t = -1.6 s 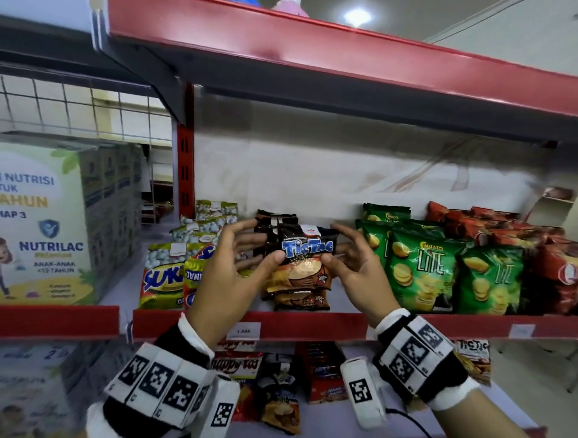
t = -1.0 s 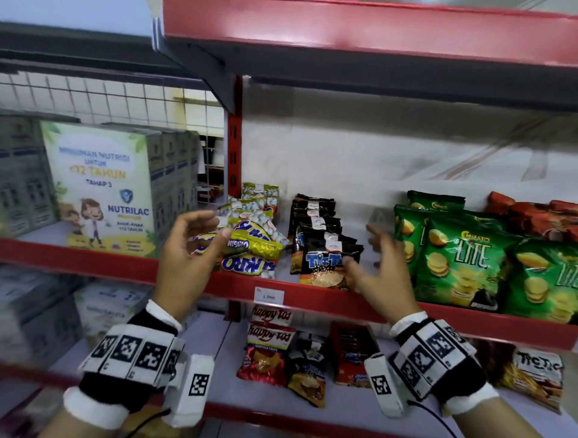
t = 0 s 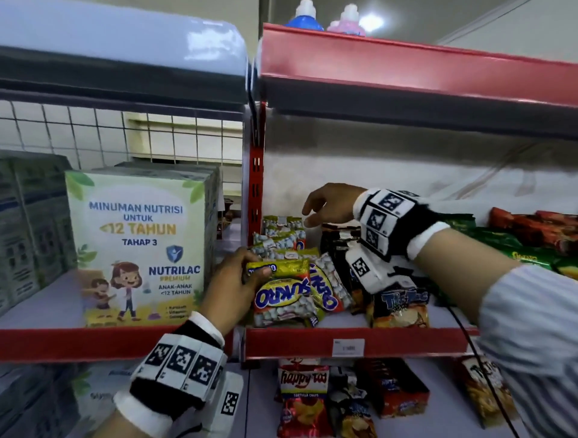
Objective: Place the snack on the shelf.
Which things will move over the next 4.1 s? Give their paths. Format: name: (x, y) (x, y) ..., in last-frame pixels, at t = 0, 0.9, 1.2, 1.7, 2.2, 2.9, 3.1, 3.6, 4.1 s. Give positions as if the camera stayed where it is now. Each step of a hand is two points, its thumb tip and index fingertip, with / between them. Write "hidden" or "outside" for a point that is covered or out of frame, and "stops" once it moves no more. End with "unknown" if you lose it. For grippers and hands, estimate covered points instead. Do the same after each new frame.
yellow Sukro peanut packet: (282, 294) (294, 306) stops
yellow Sukro peanut packet: (284, 238) (289, 237) (288, 236) (278, 234) (284, 229) (274, 227) (274, 227) (274, 227) (283, 227)
left hand: (268, 265)/(259, 263) (286, 277)/(277, 255) (285, 279)/(277, 255) (284, 278)/(276, 256) (284, 276)/(275, 256) (283, 277)/(274, 256) (283, 277)/(274, 256) (285, 277)/(277, 255) (286, 274)/(267, 248)
right hand: (304, 222)/(303, 216) (293, 227)/(291, 218) (291, 222)/(288, 218) (271, 238)/(270, 233) (277, 230)/(275, 221) (288, 246)/(289, 236) (285, 237)/(286, 231) (283, 244)/(281, 237) (294, 220)/(285, 221)

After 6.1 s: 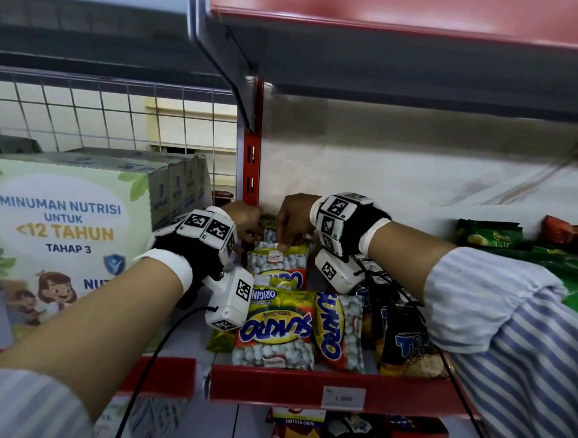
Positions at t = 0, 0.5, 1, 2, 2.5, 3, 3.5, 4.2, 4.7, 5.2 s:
yellow Sukro peanut packet: (275, 329) (275, 329) (275, 329) (272, 308) (262, 297) (251, 261) (251, 251) (259, 241) (257, 244) (259, 279)
yellow Sukro peanut packet: (340, 330) (340, 330) (340, 330) (337, 259) (333, 217) (324, 226) (315, 225) (309, 234) (336, 212) (335, 220)

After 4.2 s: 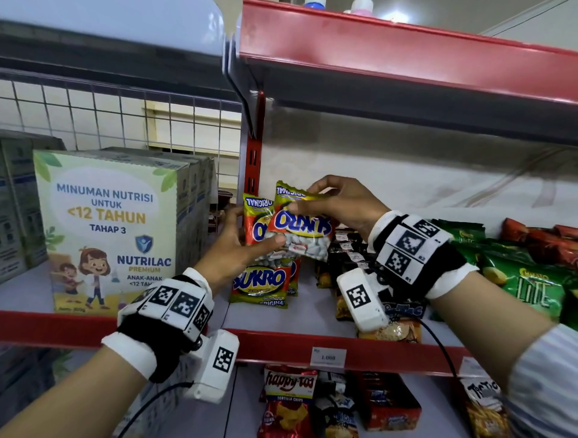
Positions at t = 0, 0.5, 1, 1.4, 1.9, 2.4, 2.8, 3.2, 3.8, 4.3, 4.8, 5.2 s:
yellow Sukro peanut packet: (262, 228) (261, 231) (261, 258) (260, 280) (246, 288) (270, 269) (271, 265) (269, 266) (268, 265) (274, 267) (275, 268) (279, 268)
yellow Sukro peanut packet: (303, 222) (326, 205) (324, 211) (311, 236) (295, 288) (272, 299) (273, 302) (275, 302) (274, 305) (275, 304) (273, 303) (276, 307)
left hand: (279, 237)/(256, 206) (263, 239)/(247, 219) (268, 247)/(262, 232) (279, 284)/(267, 255) (259, 287)/(255, 266) (253, 238)/(251, 249) (266, 276)/(242, 241) (267, 284)/(244, 250) (263, 266)/(242, 250) (252, 226)/(236, 235) (245, 206)/(279, 239) (243, 177)/(240, 207)
right hand: (294, 205)/(306, 196) (327, 195)/(331, 194) (332, 205)/(330, 189) (319, 242)/(330, 228) (300, 282)/(302, 254) (278, 285)/(297, 272) (274, 283)/(300, 258) (277, 284)/(292, 269) (282, 269)/(296, 247) (285, 240)/(309, 230) (306, 215)/(306, 226) (319, 187)/(314, 211)

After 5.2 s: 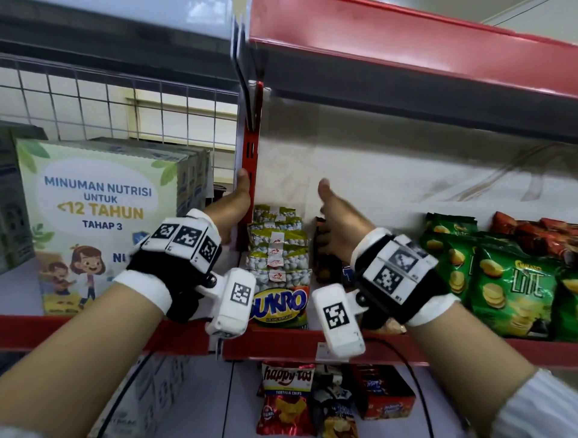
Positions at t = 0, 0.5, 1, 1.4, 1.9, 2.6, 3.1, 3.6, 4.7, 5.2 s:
yellow Sukro peanut packet: (279, 303) (279, 303) (279, 303) (279, 303) (274, 299) (301, 306) stops
left hand: (243, 170)/(239, 201) (254, 176)/(242, 203) (254, 179)/(253, 215) (256, 166)/(243, 190) (265, 265)/(273, 270) (341, 219)/(321, 202) (383, 252)/(346, 261) (384, 248)/(357, 256) (331, 198)/(321, 213) (332, 199)/(326, 215)
right hand: (322, 180)/(314, 205) (301, 178)/(309, 206) (296, 185)/(300, 219) (308, 175)/(314, 211) (293, 220)/(289, 248) (406, 219)/(400, 224) (430, 260)/(418, 268) (436, 257)/(406, 274) unknown

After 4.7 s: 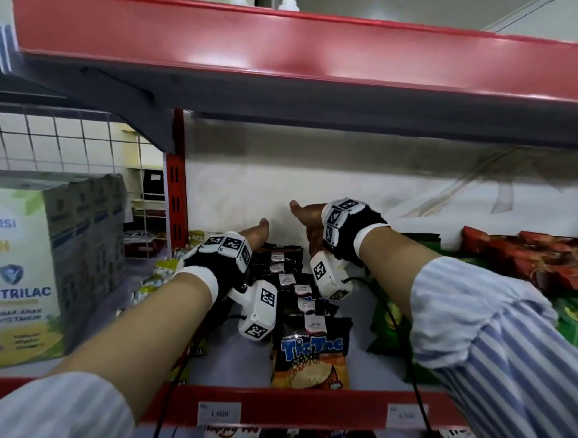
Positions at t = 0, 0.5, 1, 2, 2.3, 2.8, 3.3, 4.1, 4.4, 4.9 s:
black Tic Tac snack packet: (311, 352) (311, 352) (311, 352) (311, 352) (311, 352) (291, 346) (289, 342) (279, 329) (281, 331) (270, 336)
left hand: (262, 221)/(259, 238) (267, 222)/(267, 239) (265, 195)/(253, 222) (276, 255)/(305, 283) (272, 257)/(275, 279) (281, 278)/(282, 290) (279, 318)/(262, 299) (274, 307)/(254, 294) (269, 308)/(241, 282) (154, 336)/(136, 277)

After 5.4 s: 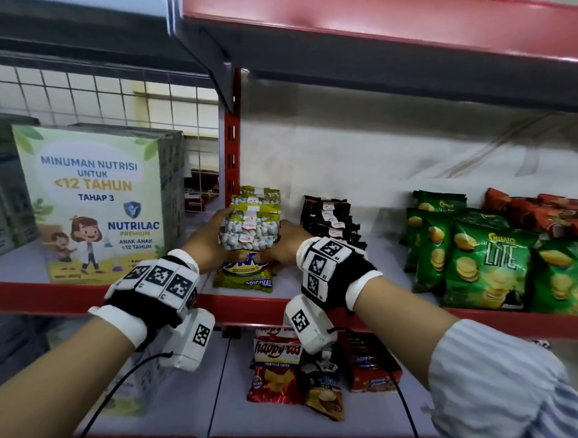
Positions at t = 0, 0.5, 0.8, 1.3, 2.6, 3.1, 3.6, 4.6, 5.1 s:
yellow Sukro peanut packet: (250, 228) (250, 226) (265, 229) (291, 236) hidden hidden hidden hidden hidden
yellow Sukro peanut packet: (246, 266) (243, 268) (279, 270) (279, 270) hidden hidden hidden hidden hidden
green Chitato Lite chip bag: hidden hidden hidden hidden (430, 220) (385, 225) (389, 211) (385, 218) hidden
green Chitato Lite chip bag: (440, 202) (440, 202) (440, 202) (440, 202) (448, 204) (452, 206) (458, 205) (476, 197) (476, 197)
green Chitato Lite chip bag: hidden hidden hidden hidden hidden hidden hidden (411, 217) (400, 219)
left hand: (245, 261)/(233, 208) (258, 244)/(236, 192) (310, 200)/(304, 182) (440, 235)/(416, 218) (416, 218)/(408, 216) (369, 202)/(368, 200) (377, 192)/(371, 190) (408, 204)/(396, 195) (395, 204)/(390, 194)
right hand: (253, 261)/(263, 237) (259, 250)/(283, 222) (371, 205)/(373, 198) (537, 219)/(532, 209) (450, 198)/(430, 188) (448, 201)/(439, 194) (451, 197)/(446, 191) (467, 204)/(453, 206) (467, 220)/(455, 214)

